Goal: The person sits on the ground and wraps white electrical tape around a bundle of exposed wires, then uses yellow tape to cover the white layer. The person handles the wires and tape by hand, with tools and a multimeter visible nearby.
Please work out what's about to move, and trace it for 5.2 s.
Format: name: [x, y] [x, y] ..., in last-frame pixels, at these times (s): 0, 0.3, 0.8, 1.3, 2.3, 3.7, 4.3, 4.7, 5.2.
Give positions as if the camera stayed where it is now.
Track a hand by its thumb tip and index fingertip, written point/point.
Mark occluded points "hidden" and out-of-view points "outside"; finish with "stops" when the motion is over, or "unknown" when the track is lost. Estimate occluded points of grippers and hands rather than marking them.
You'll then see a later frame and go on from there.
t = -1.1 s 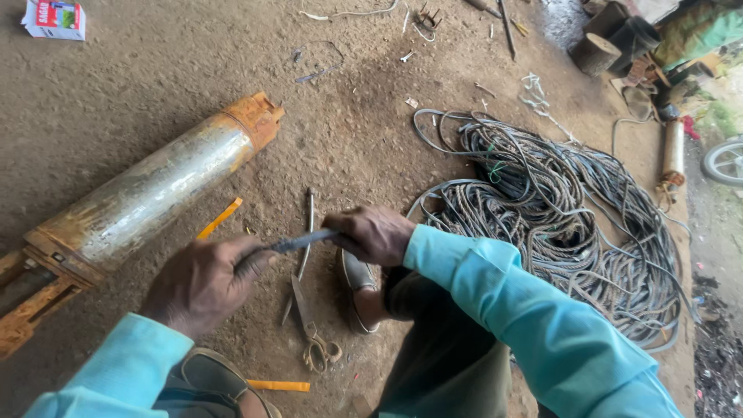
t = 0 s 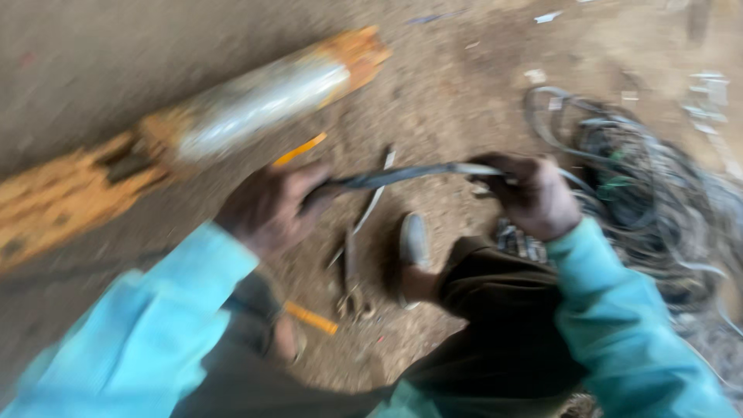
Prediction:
dark electrical cable with taped splice: [381, 178] [412, 192] [395, 241] [399, 237] [409, 245] [420, 221] [392, 237] [401, 203] [407, 216]
left hand: [339, 192]/[331, 174] [361, 216]/[348, 213] [318, 235]/[311, 244] [315, 237]/[308, 248] [380, 260]/[349, 267] [385, 243]/[374, 232] [342, 247]/[331, 248] [327, 249]/[311, 248] [294, 224]/[285, 233]
right hand: [487, 179]/[469, 161] [475, 203]/[459, 200] [462, 264]/[443, 248] [448, 262]/[437, 246] [425, 251]/[420, 247] [422, 236]/[412, 214] [442, 262]/[421, 234] [481, 208]/[471, 199] [515, 266]/[492, 243]

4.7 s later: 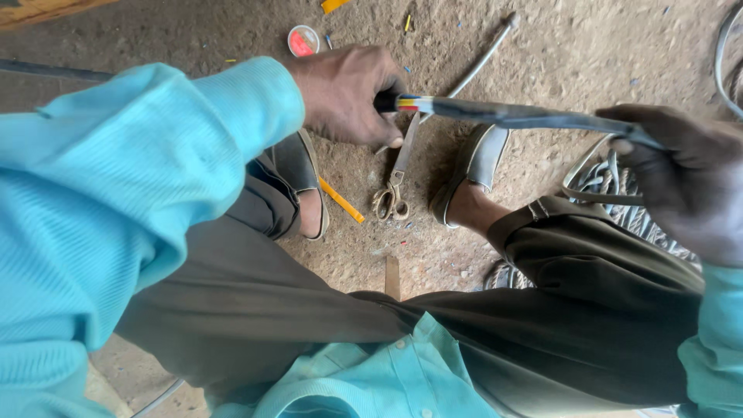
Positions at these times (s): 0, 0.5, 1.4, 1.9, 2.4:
dark electrical cable with taped splice: [476, 113] [475, 132] [411, 28] stops
left hand: [392, 135]/[372, 129] [355, 94]/[342, 103] [311, 122]/[291, 77] [275, 212]/[256, 111] [284, 261]/[284, 202]
right hand: [618, 135]/[604, 120] [614, 220]/[593, 186] [697, 263]/[740, 236] [606, 284]/[635, 228] [597, 282]/[600, 236]

